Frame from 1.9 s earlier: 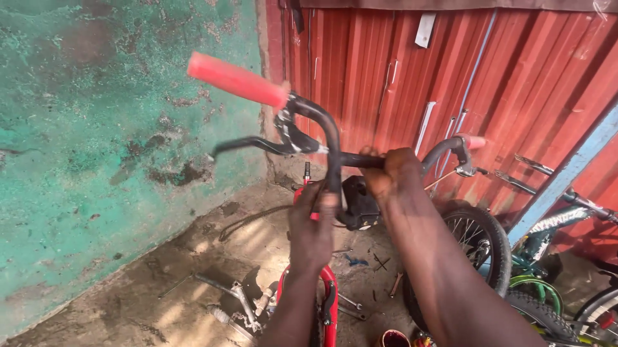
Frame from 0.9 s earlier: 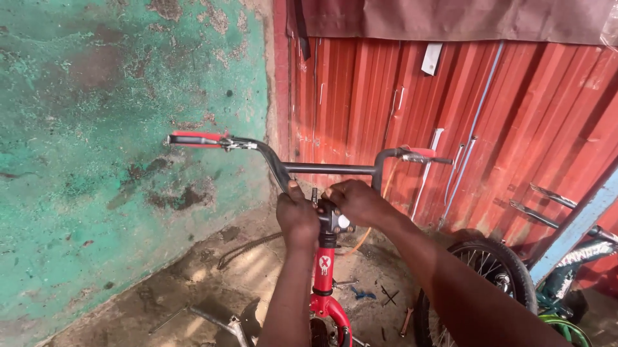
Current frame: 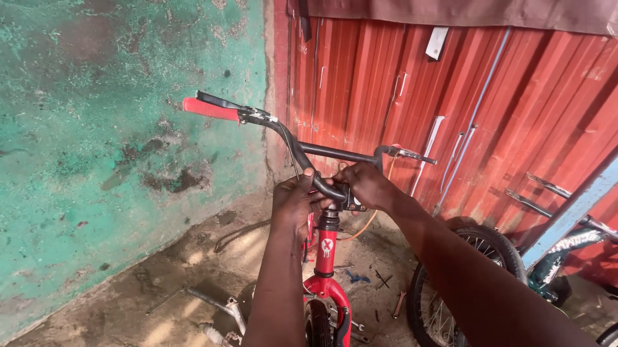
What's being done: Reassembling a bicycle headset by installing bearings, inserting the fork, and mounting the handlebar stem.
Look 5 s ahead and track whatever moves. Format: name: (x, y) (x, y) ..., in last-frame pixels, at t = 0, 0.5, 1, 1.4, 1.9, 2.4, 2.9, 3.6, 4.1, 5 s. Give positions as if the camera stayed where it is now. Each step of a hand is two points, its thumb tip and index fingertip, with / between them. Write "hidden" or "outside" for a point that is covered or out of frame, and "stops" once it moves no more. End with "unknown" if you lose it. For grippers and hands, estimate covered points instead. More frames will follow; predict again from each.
red bicycle frame with fork and front wheel: (324, 265) (324, 265) (324, 265) (324, 265) (327, 266) (328, 263) (305, 257) (304, 259) (310, 259) (300, 260)
left hand: (310, 168)/(320, 177) (304, 175)/(309, 182) (296, 170)/(302, 186) (300, 206)/(313, 199) (340, 224)/(327, 203) (343, 224)/(313, 205) (335, 227)/(316, 201) (337, 222)/(324, 205) (348, 225)/(333, 211) (340, 222)/(325, 208)
right hand: (342, 166)/(337, 185) (335, 167)/(341, 195) (325, 181)/(326, 195) (334, 179)/(334, 194) (339, 185)/(329, 190) (333, 182)/(327, 195) (327, 182)/(325, 196) (334, 175)/(321, 187) (341, 184)/(329, 191) (338, 186)/(322, 191)

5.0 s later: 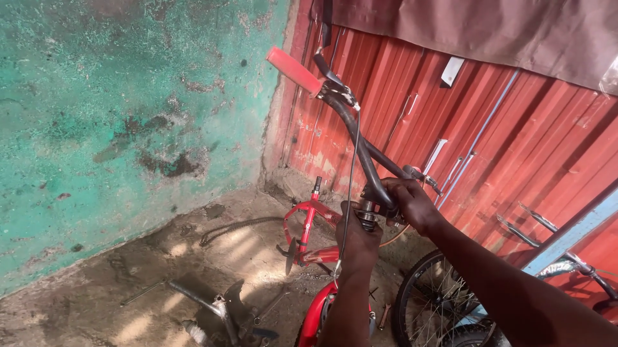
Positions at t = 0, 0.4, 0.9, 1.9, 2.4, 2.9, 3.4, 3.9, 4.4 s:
black handlebar with red grips and stem: (373, 166) (371, 168) (368, 169) (373, 172) (390, 177) (395, 180) (401, 183) (396, 182) (396, 183)
red bicycle frame with fork and front wheel: (330, 260) (336, 259) (333, 259) (337, 245) (371, 285) (368, 269) stops
left hand: (375, 225)/(362, 209) (379, 227)/(370, 211) (377, 228)/(349, 202) (380, 225)/(369, 203) (383, 220)/(370, 204) (392, 209)/(368, 201) (396, 206)/(372, 204) (385, 207)/(370, 207) (387, 207)/(369, 207)
right hand: (389, 189)/(368, 191) (391, 187)/(373, 194) (383, 191)/(371, 204) (368, 189)/(372, 209) (382, 216)/(385, 196) (381, 222)/(389, 198) (405, 240)/(419, 205) (418, 218)/(398, 220) (420, 215)/(399, 220)

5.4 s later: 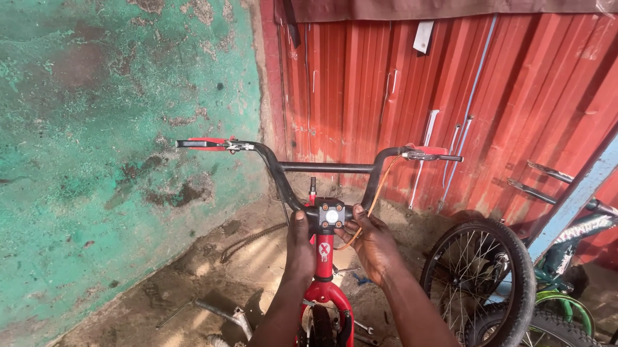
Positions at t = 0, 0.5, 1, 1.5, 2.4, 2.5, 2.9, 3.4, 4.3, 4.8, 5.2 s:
left hand: (298, 217)/(305, 210) (320, 209)/(317, 198) (328, 211)/(315, 196) (331, 205)/(328, 201) (305, 204)/(305, 199) (304, 211)/(307, 207) (355, 265)/(350, 254) outside outside outside outside
right hand: (358, 207)/(348, 214) (353, 208)/(344, 212) (354, 207)/(348, 214) (356, 207)/(345, 214) (358, 202)/(349, 211) (363, 201)/(351, 213) (401, 215)/(376, 227) outside outside outside outside

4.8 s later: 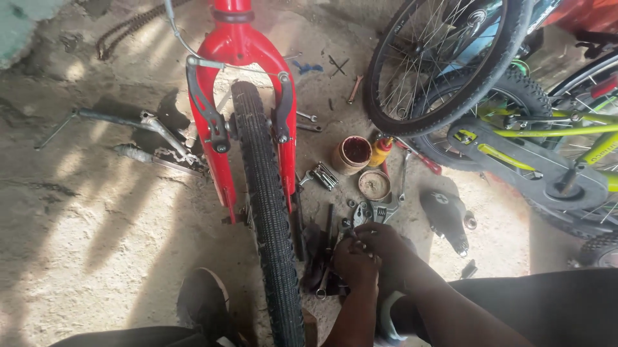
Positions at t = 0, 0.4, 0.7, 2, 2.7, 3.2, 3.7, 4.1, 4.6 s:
stem top cap with brass bolt: hidden (344, 227) (333, 229) (341, 215) hidden hidden hidden hidden (319, 19)
small silver open-end wrench: (303, 180) (303, 180) (303, 180) (303, 180) (303, 180) (324, 182) (346, 184) (353, 153) outside
left hand: (359, 249)/(361, 235) (338, 238)/(345, 233) (331, 232)/(339, 233) (346, 213)/(351, 210) (340, 239)/(344, 241) (340, 243)/(336, 245) unknown
right hand: (358, 238)/(355, 235) (343, 228)/(348, 234) (335, 222)/(334, 221) (345, 218)/(344, 208) (352, 219)/(353, 224) (313, 186)/(311, 185) (326, 208)/(325, 201) (328, 169)/(340, 167) outside/(313, 10)

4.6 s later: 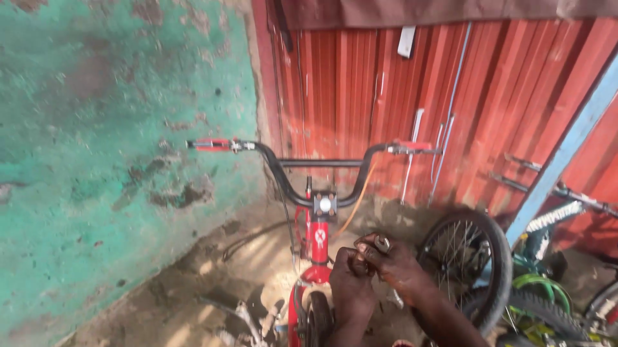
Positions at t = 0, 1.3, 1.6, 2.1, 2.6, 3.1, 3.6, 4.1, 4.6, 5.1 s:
stem top cap with brass bolt: (359, 256) hidden (328, 177) stops
small silver open-end wrench: (381, 245) (349, 179) (350, 174) (345, 179) (344, 178) (341, 176) (342, 175) (342, 177) (343, 176) hidden
left hand: (359, 255)/(362, 267) (318, 176)/(322, 182) (315, 174)/(318, 183) (314, 179)/(316, 182) (317, 177)/(319, 184) (320, 176)/(323, 182) (320, 167)/(329, 173) (315, 169)/(323, 176) (318, 168)/(328, 173) (327, 169)/(333, 176)
right hand: (356, 249)/(356, 255) (333, 176)/(330, 168) (333, 173)/(328, 167) (328, 178)/(321, 175) (327, 174)/(320, 175) (320, 174)/(319, 178) (321, 168)/(321, 176) (325, 172)/(316, 175) (324, 171)/(319, 175) (332, 173)/(324, 171)

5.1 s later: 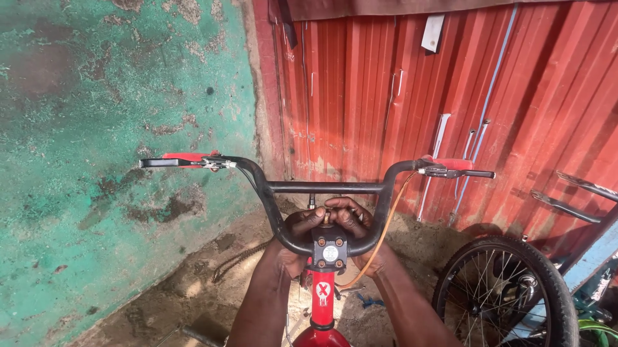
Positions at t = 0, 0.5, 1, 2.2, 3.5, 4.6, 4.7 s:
left hand: (331, 208)/(340, 217) (328, 212)/(314, 219) (320, 214)/(317, 220) (322, 221)/(320, 226) (323, 222)/(321, 224) (316, 222)/(316, 217) (316, 223)/(316, 218)
right hand: (337, 209)/(326, 203) (332, 209)/(323, 206) (326, 211)/(322, 205) (323, 213)/(317, 206) (324, 211)/(310, 210) (328, 212)/(321, 210) (329, 212)/(321, 211)

